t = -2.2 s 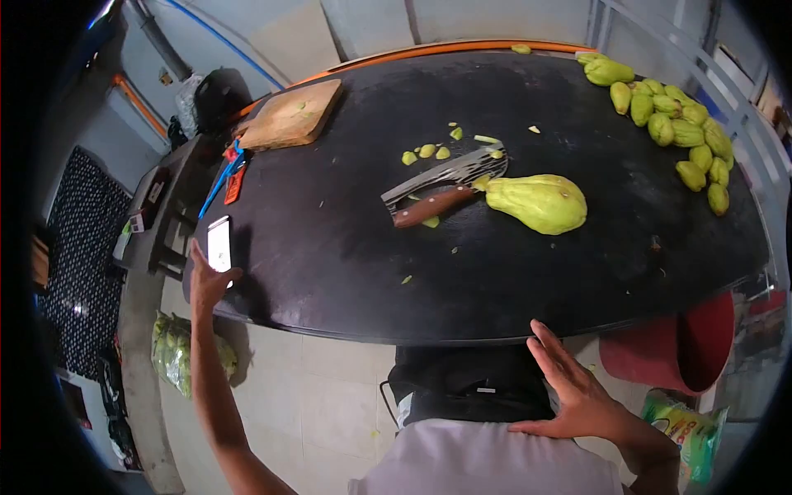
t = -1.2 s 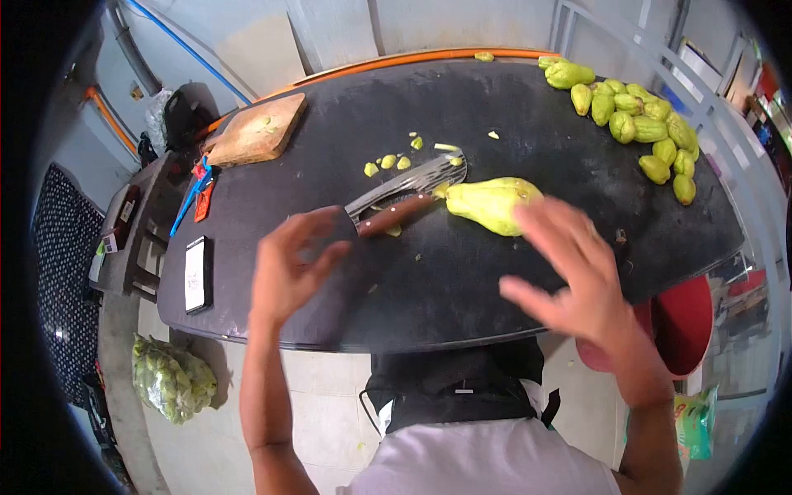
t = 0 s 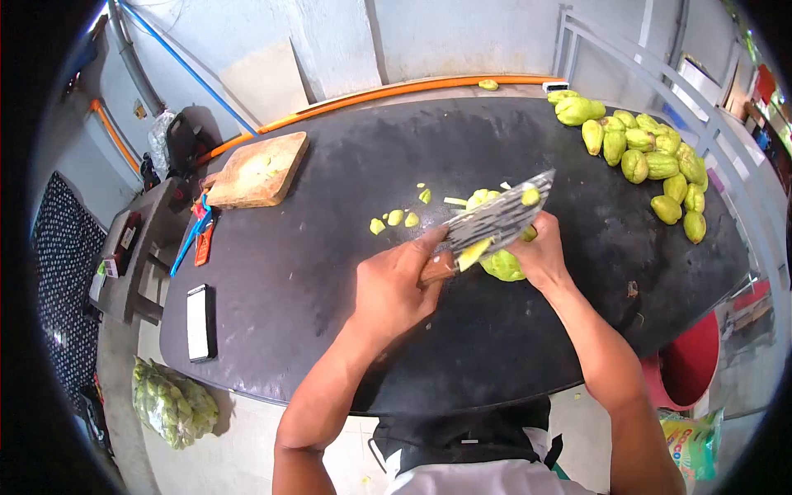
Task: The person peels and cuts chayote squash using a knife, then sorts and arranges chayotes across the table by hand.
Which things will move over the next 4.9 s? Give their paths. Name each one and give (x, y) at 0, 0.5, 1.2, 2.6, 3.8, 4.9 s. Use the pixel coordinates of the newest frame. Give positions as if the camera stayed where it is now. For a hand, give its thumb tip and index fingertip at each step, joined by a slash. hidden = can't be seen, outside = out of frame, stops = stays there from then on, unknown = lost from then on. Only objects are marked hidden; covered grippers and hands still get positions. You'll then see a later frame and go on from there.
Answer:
cleaver with patterned blade and wooden handle: (483, 231) (492, 264) (490, 264) (471, 215) (519, 287) (495, 248)
large green chayote: (500, 241) (491, 218) (495, 223) (529, 230) (504, 225) (505, 234)
left hand: (436, 259)/(444, 225) (443, 276)/(457, 228) (433, 267)/(449, 226) (452, 267)/(437, 222) (493, 336)/(476, 248) (474, 307)/(446, 238)
right hand: (487, 235)/(493, 214) (495, 243)/(498, 220) (497, 248)/(504, 220) (565, 191)/(513, 203) (547, 206)/(488, 220) (489, 260)/(505, 212)

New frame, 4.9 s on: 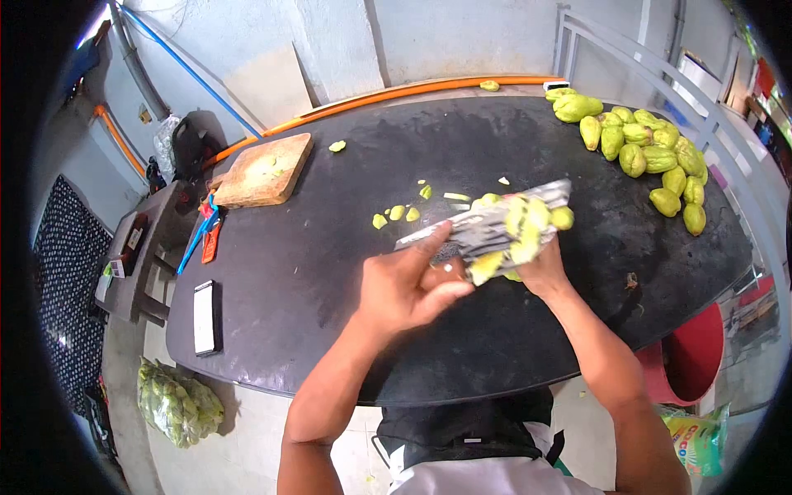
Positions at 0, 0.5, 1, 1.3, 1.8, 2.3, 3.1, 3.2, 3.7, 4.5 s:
cleaver with patterned blade and wooden handle: (489, 235) (506, 263) (417, 208) (408, 196) (447, 200) (515, 260) (455, 215) (480, 231) (508, 264) (446, 205)
large green chayote: (500, 223) (491, 220) (508, 229) (496, 202) (511, 198) (496, 212) (510, 228) (507, 194) (503, 212) (517, 200)
left hand: (470, 291)/(442, 227) (484, 313)/(465, 238) (403, 237)/(382, 207) (393, 227)/(371, 210) (431, 246)/(403, 216) (502, 310)/(480, 234) (440, 260)/(411, 218) (469, 278)/(438, 223) (490, 312)/(470, 237) (434, 251)/(405, 211)
right hand: (484, 248)/(500, 202) (495, 231)/(491, 208) (495, 234)/(507, 198) (503, 227)/(494, 187) (532, 179)/(500, 175) (526, 203)/(489, 202) (532, 190)/(500, 188) (531, 192)/(502, 190) (527, 197)/(497, 198) (531, 181)/(537, 151)

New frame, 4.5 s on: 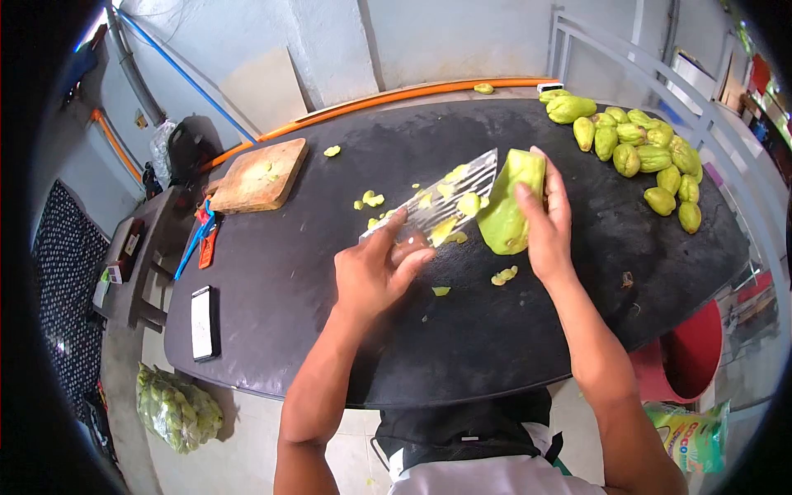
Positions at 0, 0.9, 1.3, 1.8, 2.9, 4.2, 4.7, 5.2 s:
cleaver with patterned blade and wooden handle: (439, 208) (501, 274) (487, 250) (485, 257) (440, 218) (492, 253) (456, 224) (508, 268)
large green chayote: (510, 202) (498, 214) (499, 200) (493, 208) (498, 249) (513, 207) (514, 236) (510, 212)
left hand: (428, 253)/(398, 214) (484, 323)/(466, 245) (467, 304)/(446, 232) (465, 307)/(446, 233) (432, 253)/(406, 213) (483, 303)/(458, 228) (447, 269)/(420, 223) (493, 318)/(476, 242)
right hand: (523, 182)/(530, 153) (520, 196)/(488, 205) (529, 189)/(494, 194) (516, 195)/(483, 197) (511, 194)/(477, 198) (537, 200)/(505, 202) (533, 192)/(496, 190) (534, 199)/(500, 191)

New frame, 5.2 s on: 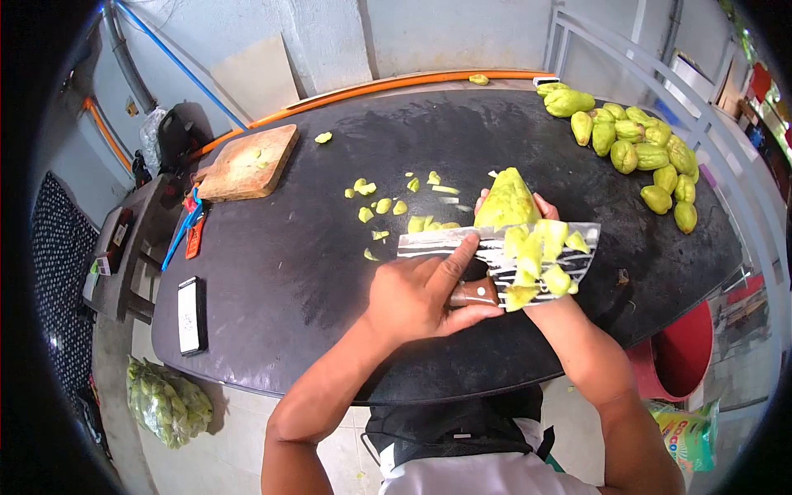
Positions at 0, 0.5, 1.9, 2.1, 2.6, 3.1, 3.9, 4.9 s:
cleaver with patterned blade and wooden handle: (507, 262) (509, 270) (445, 210) (424, 196) (513, 278) (494, 256) (483, 256) (481, 254)
large green chayote: (509, 204) (507, 206) (499, 240) (503, 224) (496, 216) (493, 202) (483, 204) (484, 204)
left hand: (490, 315)/(474, 234) (492, 323)/(477, 238) (427, 244)/(402, 202) (410, 232)/(385, 199) (489, 325)/(483, 247) (472, 310)/(455, 228) (462, 306)/(443, 226) (464, 309)/(448, 231)
right hand: (533, 192)/(499, 182) (539, 195)/(501, 186) (523, 193)/(479, 192) (528, 188)/(487, 186) (517, 192)/(481, 200) (521, 190)/(483, 194) (512, 193)/(474, 197) (510, 195)/(474, 203)

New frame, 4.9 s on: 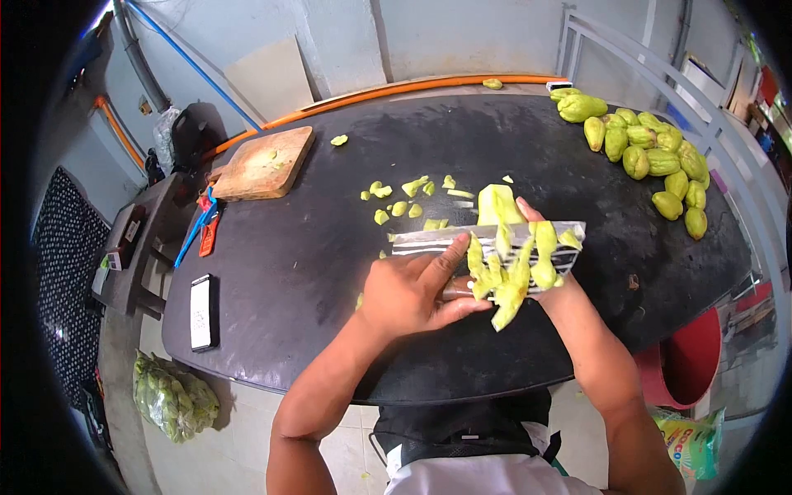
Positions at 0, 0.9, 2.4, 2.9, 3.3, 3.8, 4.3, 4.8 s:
cleaver with patterned blade and wooden handle: (495, 257) (430, 189) (493, 255) (478, 249) (492, 247) (494, 258) (471, 237) (464, 223)
large green chayote: (499, 208) (511, 231) (518, 209) (516, 204) (513, 201) (506, 205) (509, 246) (516, 236)
left hand: (477, 311)/(464, 234) (415, 223)/(390, 199) (476, 298)/(467, 226) (465, 292)/(450, 225) (476, 291)/(459, 225) (473, 304)/(462, 229) (455, 279)/(438, 214) (455, 260)/(429, 215)
right hand: (524, 200)/(489, 207) (541, 183)/(492, 194) (546, 199)/(516, 203) (540, 191)/(510, 196) (540, 192)/(507, 195) (533, 195)/(496, 196) (528, 197)/(493, 197) (535, 192)/(501, 195)

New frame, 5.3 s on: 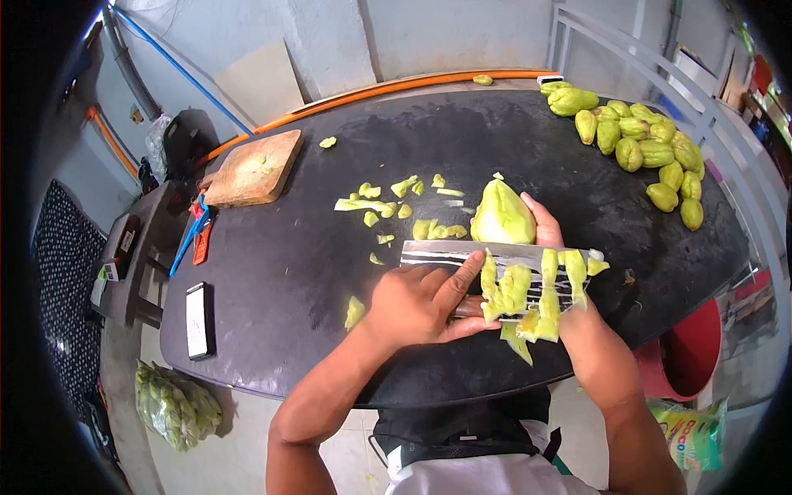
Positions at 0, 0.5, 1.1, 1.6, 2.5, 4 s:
cleaver with patterned blade and wooden handle: (507, 280) (492, 268) (465, 253) (461, 252) (496, 261) (511, 265)
large green chayote: (502, 218) (501, 212) (493, 199) (487, 201) (496, 204) (513, 207)
left hand: (483, 323)/(476, 251) (474, 314)/(464, 242) (465, 302)/(441, 227) (456, 297)/(430, 228) (478, 309)/(461, 232) (489, 313)/(477, 237)
right hand: (523, 193)/(491, 198) (522, 194)/(492, 193) (522, 191)/(489, 180) (517, 195)/(485, 183) (519, 194)/(494, 175) (542, 195)/(512, 197)

